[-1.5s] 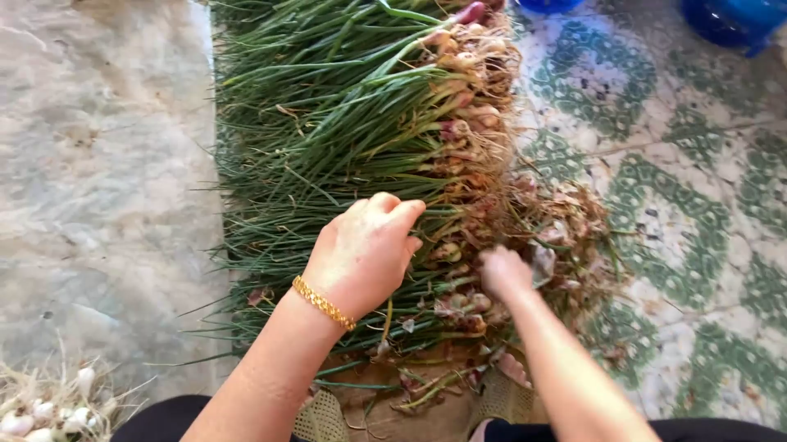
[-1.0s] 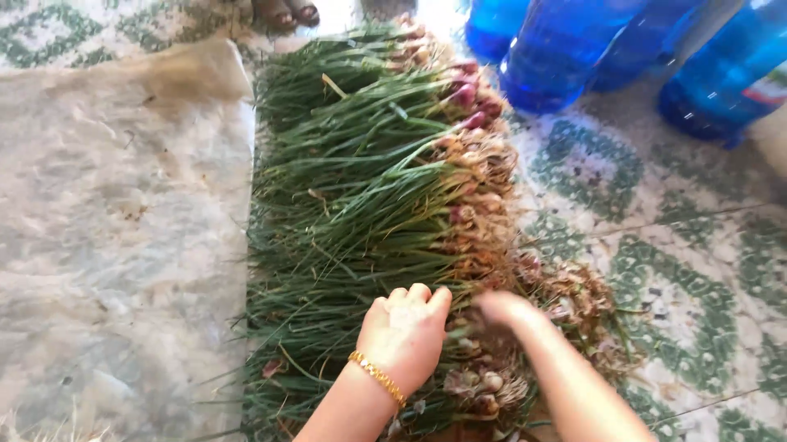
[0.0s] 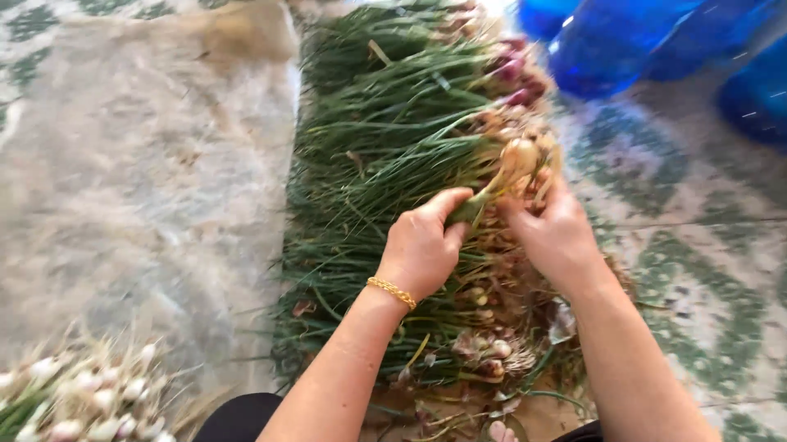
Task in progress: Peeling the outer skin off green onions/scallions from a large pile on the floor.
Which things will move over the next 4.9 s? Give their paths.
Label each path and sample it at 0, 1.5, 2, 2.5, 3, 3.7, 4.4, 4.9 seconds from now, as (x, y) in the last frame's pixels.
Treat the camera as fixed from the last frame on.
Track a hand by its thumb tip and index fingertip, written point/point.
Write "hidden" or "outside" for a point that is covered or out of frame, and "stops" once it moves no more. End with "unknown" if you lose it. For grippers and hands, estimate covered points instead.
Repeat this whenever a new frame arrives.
green onion with large round bulb: (475, 204) (428, 206) (464, 210) (446, 226) (400, 214) (438, 248) (444, 244) (469, 255)
left hand: (462, 227)/(473, 194) (436, 222)/(425, 189) (457, 227)/(451, 187) (455, 244)/(445, 201) (412, 227)/(399, 194) (449, 255)/(449, 226) (451, 254)/(453, 225) (477, 258)/(469, 234)

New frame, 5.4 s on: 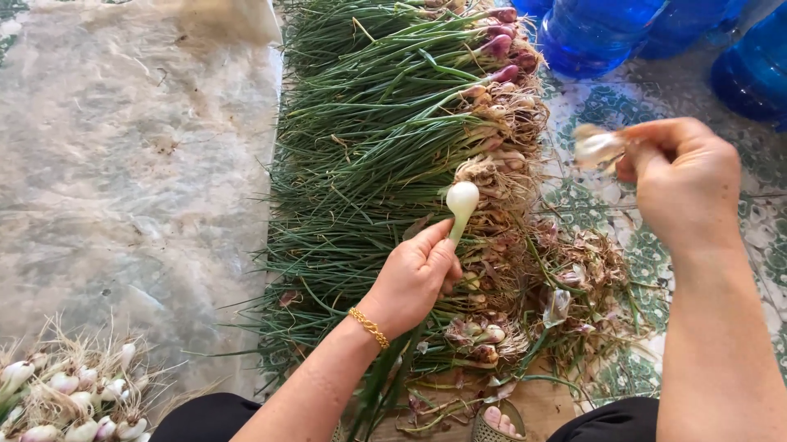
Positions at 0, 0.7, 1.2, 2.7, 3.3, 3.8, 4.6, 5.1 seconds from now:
green onion with large round bulb: (450, 243) (436, 244) (422, 231) (463, 197) (290, 164) (243, 161) (241, 176) (238, 176)
left hand: (452, 243)/(462, 220) (431, 220)/(453, 204) (419, 195)/(436, 187) (482, 230)/(501, 226) (271, 116)/(300, 117) (206, 112)/(239, 104) (159, 112)/(192, 101) (158, 112)/(191, 101)
right hand: (633, 145)/(634, 132) (498, 181)/(492, 178) (458, 220)/(454, 202) (495, 153)/(464, 119) (425, 273)/(431, 258) (507, 196)/(505, 208) (459, 235)/(452, 225) (462, 230)/(452, 232)

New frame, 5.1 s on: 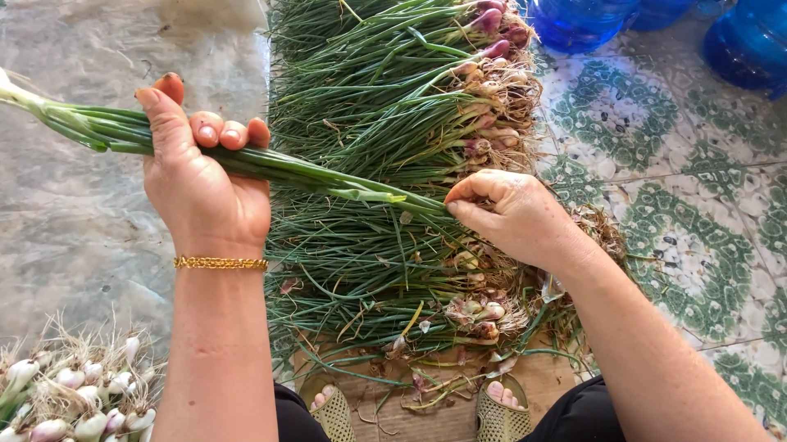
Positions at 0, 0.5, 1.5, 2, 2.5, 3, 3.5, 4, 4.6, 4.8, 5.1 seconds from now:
green onion with large round bulb: (228, 157) (210, 158) (9, 211) hidden hidden hidden hidden hidden hidden hidden hidden
green onion with oval bulb and long roots: hidden hidden hidden hidden (437, 310) (471, 168) (461, 182) (461, 203) (454, 189) (452, 191) (456, 203)
left hand: (141, 92)/(175, 82) (93, 94)/(126, 84) outside unknown
right hand: (456, 206)/(447, 208) (536, 164)/(526, 169) (575, 170)/(588, 160) (496, 280)/(491, 281) (493, 314)/(493, 291) (507, 133)/(508, 131) (533, 110)/(535, 133) (530, 107)/(530, 144) (450, 144)/(454, 174) (452, 156)/(456, 172) (485, 148)/(490, 155)

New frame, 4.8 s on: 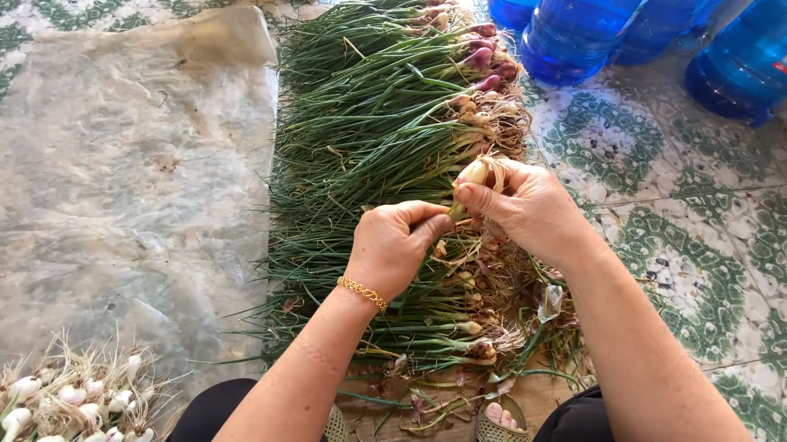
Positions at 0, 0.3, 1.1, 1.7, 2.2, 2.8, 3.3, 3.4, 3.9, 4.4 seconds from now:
green onion with oval bulb and long roots: (450, 219) (455, 229) (441, 235) (435, 229) (432, 226) (445, 232) (438, 242) (437, 242) (414, 241) (412, 257)
left hand: (450, 218)/(453, 213) (393, 173)/(403, 179) (448, 249)/(445, 207) (425, 237)/(440, 218) (428, 229)/(440, 195) (443, 240)/(446, 181) (457, 221)/(438, 190) (455, 218)/(435, 191) (424, 205)/(429, 185) (429, 208)/(442, 199)
right hand: (450, 186)/(454, 201) (481, 179)/(486, 185) (453, 178)/(449, 195) (540, 174)/(540, 173) (499, 197)/(505, 194) (458, 189)/(465, 196) (467, 204)/(464, 213) (466, 208)/(463, 217) (478, 203)/(469, 211) (619, 179)/(608, 163)

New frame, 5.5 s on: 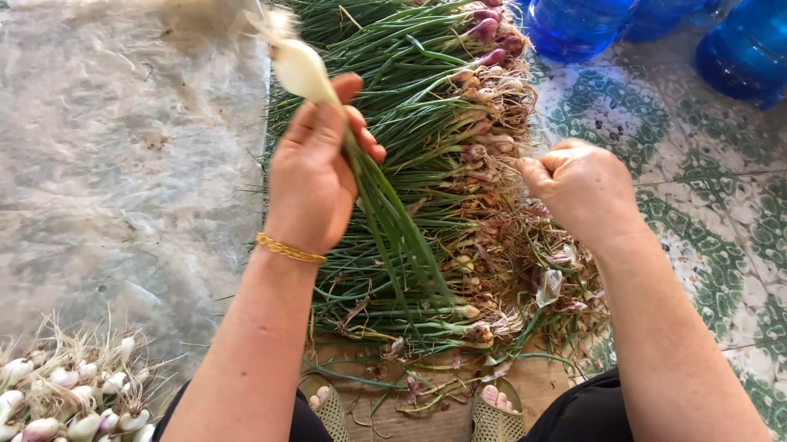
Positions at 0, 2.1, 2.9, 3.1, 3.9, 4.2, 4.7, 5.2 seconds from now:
bunch of green onions: (406, 324) (406, 324) (402, 321) (394, 258) (347, 180) stops
green onion with small bulb: hidden hidden hidden hidden hidden (407, 205) (410, 162) (381, 211)
right hand: (524, 160)/(532, 196) (462, 294)/(462, 290) (434, 323)/(426, 312) (428, 279)/(427, 253) (485, 197)/(485, 201) (479, 209)/(484, 201) (483, 175)/(480, 153) (465, 180)/(466, 176)

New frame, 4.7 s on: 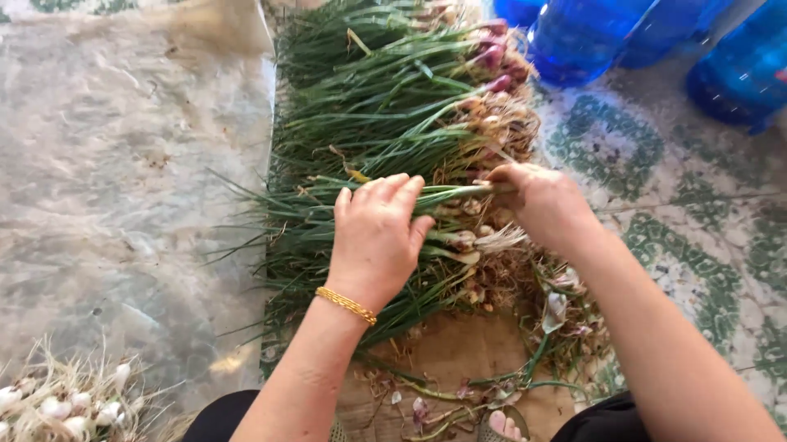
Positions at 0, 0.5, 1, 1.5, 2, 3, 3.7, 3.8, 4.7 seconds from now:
green onion with small bulb: (424, 198) (398, 250) (439, 242) (446, 264) (442, 270) (437, 275) (453, 270) (452, 269) (458, 279)
left hand: (428, 221)/(420, 179) (453, 241)/(452, 217) (465, 236)/(470, 206) (471, 241)/(478, 207) (462, 231)/(468, 204) (453, 235)/(460, 205) (473, 254)/(469, 211) (473, 253)/(470, 209) (463, 240)/(482, 208)
right hand: (496, 211)/(492, 188) (485, 223)/(485, 218) (516, 234)/(507, 220) (516, 210)/(497, 210) (576, 195)/(573, 182) (573, 171)/(564, 177) (483, 218)/(473, 219) (490, 215)/(476, 216) (534, 211)/(514, 205)

